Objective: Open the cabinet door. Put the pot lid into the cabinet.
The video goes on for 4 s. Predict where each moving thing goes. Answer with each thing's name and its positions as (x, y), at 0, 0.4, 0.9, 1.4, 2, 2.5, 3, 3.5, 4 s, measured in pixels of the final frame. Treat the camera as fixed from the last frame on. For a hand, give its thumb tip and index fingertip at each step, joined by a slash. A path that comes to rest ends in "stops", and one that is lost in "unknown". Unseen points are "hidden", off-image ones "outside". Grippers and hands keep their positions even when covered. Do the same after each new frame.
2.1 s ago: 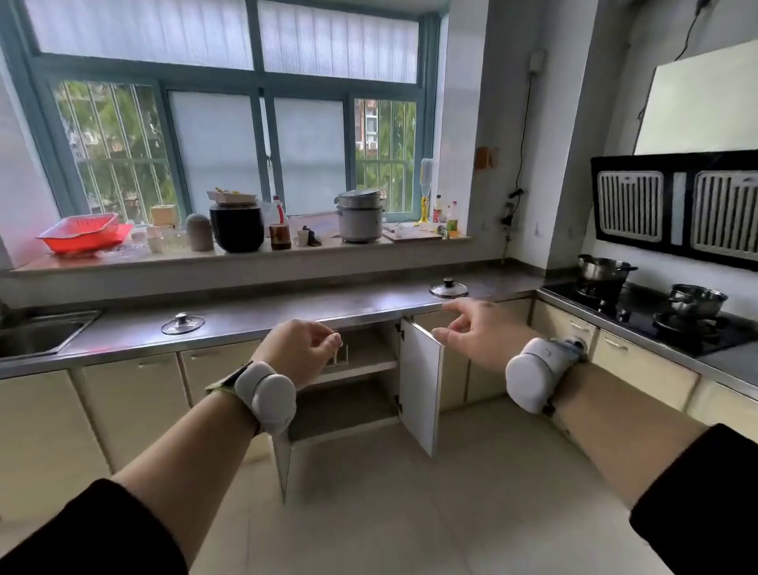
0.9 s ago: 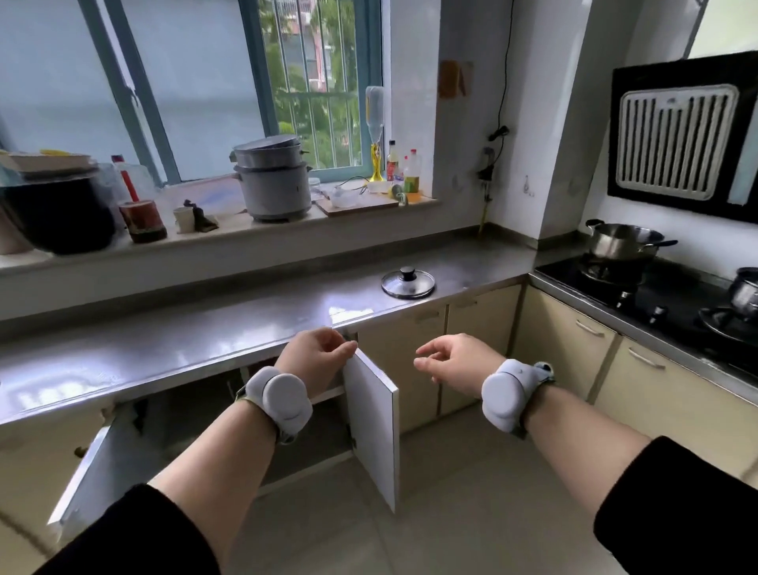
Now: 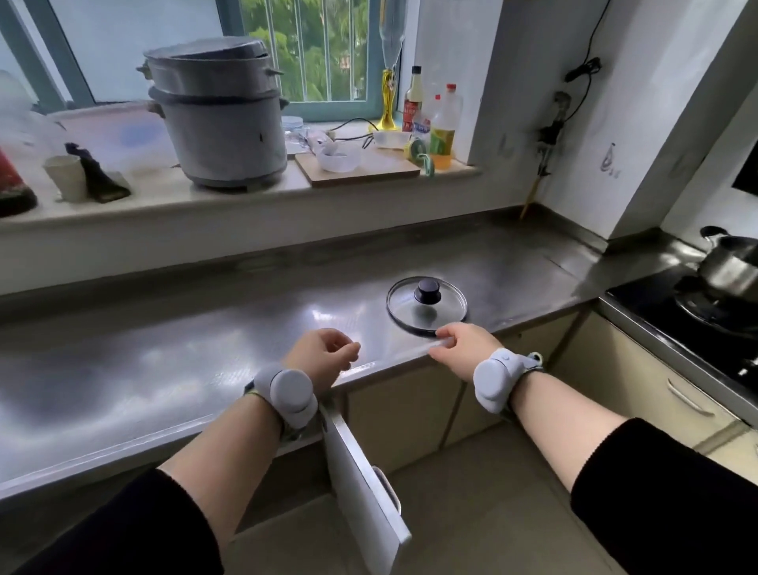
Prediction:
large glass pot lid with black knob: (426, 305) (426, 305) (427, 300) (387, 315) (252, 493) (186, 568) (163, 539) (169, 503) (177, 475)
left hand: (359, 341)/(358, 351) (376, 304)/(375, 309) (377, 308)/(376, 313) (350, 319)/(344, 323) (179, 479)/(189, 502) (135, 546)/(149, 559) (126, 548)/(135, 547) (154, 509)/(155, 492) (167, 473)/(171, 459)
right hand: (431, 347)/(435, 332) (434, 301)/(433, 304) (428, 296)/(422, 292) (387, 298)/(392, 297) (235, 457)/(274, 451) (195, 530)/(229, 537) (185, 519)/(214, 515) (197, 501)/(189, 504) (201, 463)/(196, 460)

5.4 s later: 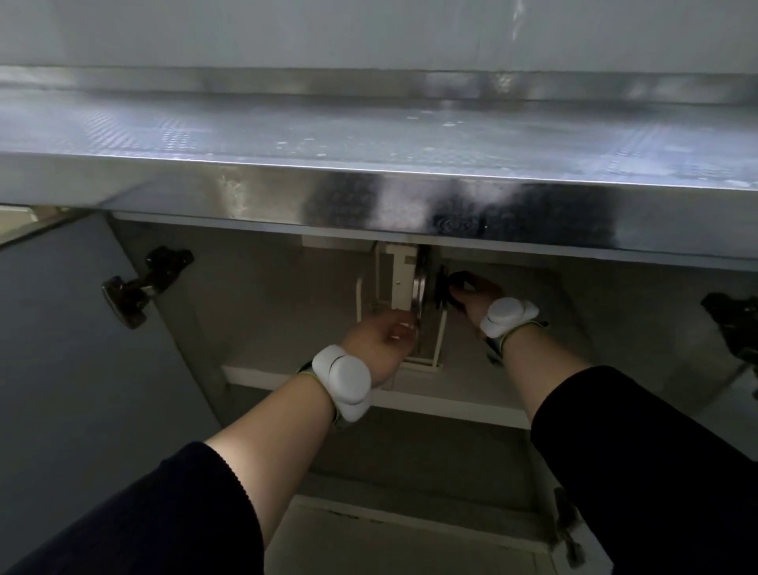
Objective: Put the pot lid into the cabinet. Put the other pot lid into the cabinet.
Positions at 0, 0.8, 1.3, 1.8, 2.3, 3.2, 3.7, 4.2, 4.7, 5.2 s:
large glass pot lid with black knob: (426, 296) (413, 288) stops
left hand: (412, 332)/(417, 314) (397, 326)/(360, 286) (389, 343)/(361, 312) (289, 387)/(282, 400) outside outside outside outside outside outside
right hand: (444, 287)/(453, 278) (431, 307)/(450, 282) (432, 346)/(466, 328) (293, 429)/(298, 434) outside outside outside outside unknown

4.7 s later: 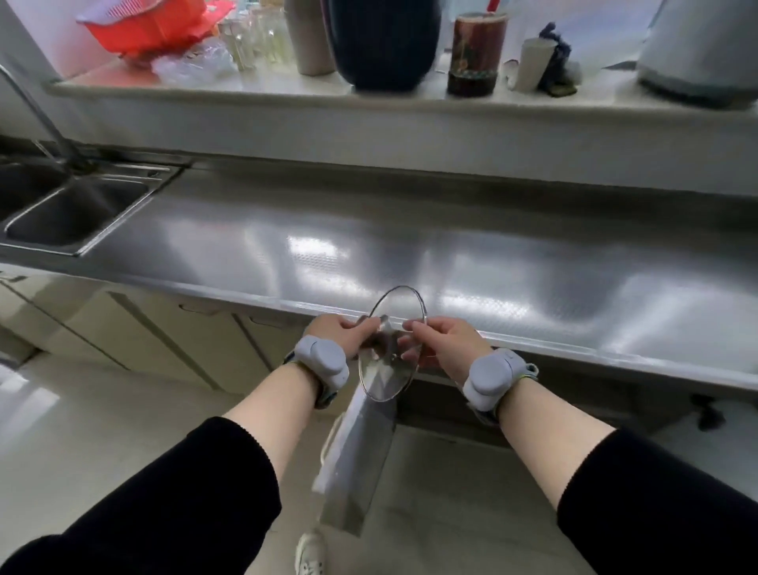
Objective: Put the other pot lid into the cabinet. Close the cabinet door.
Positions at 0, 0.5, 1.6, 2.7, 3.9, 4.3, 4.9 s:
small glass pot lid with silver knob: (392, 343) (480, 437) (505, 385) (500, 339) hidden hidden hidden
left hand: (388, 315)/(369, 352) (456, 412)/(451, 440) (493, 374)/(490, 380) (488, 338)/(493, 327) (482, 343)/(477, 341) (478, 397)/(474, 393) (389, 466)/(395, 439)
right hand: (409, 328)/(398, 336) (498, 469)/(479, 409) (506, 409)/(501, 394) (497, 348)/(494, 341) (497, 376)/(493, 367) (524, 428)/(515, 424) (483, 500)/(465, 485)

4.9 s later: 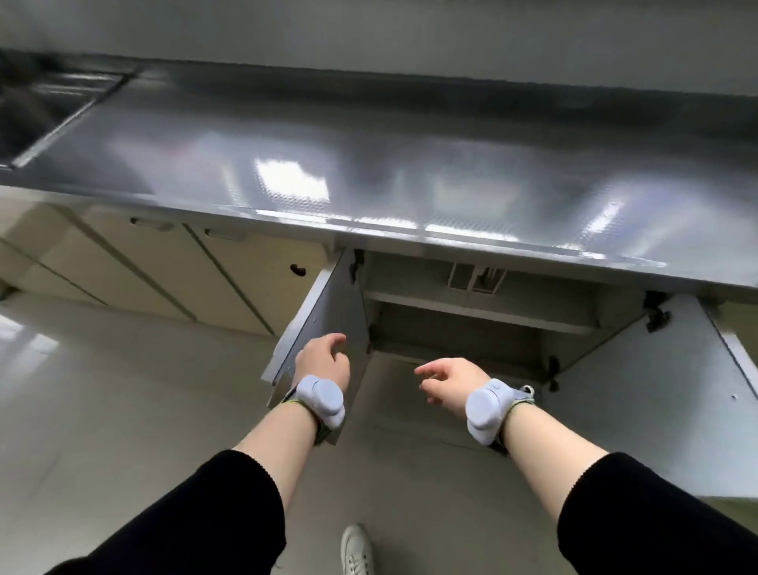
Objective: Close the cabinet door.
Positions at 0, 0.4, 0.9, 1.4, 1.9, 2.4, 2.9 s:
left-hinged cream cabinet door: (323, 326) (311, 348) (322, 338) (370, 329) (410, 315) stops
right-hinged cream cabinet door: (657, 403) (657, 403) (657, 403) (657, 403) (657, 403) (657, 403) (618, 393)
left hand: (334, 355)/(344, 334) (246, 382)/(254, 379) (258, 380)/(284, 372) (372, 376)/(389, 357) (460, 325)/(459, 305) (550, 366)/(531, 333) (690, 444)/(686, 419)
right hand: (425, 384)/(411, 374) (304, 398)/(290, 369) (284, 390)/(264, 357) (398, 382)/(380, 356) (507, 350)/(497, 317) (676, 398)/(676, 366) outside

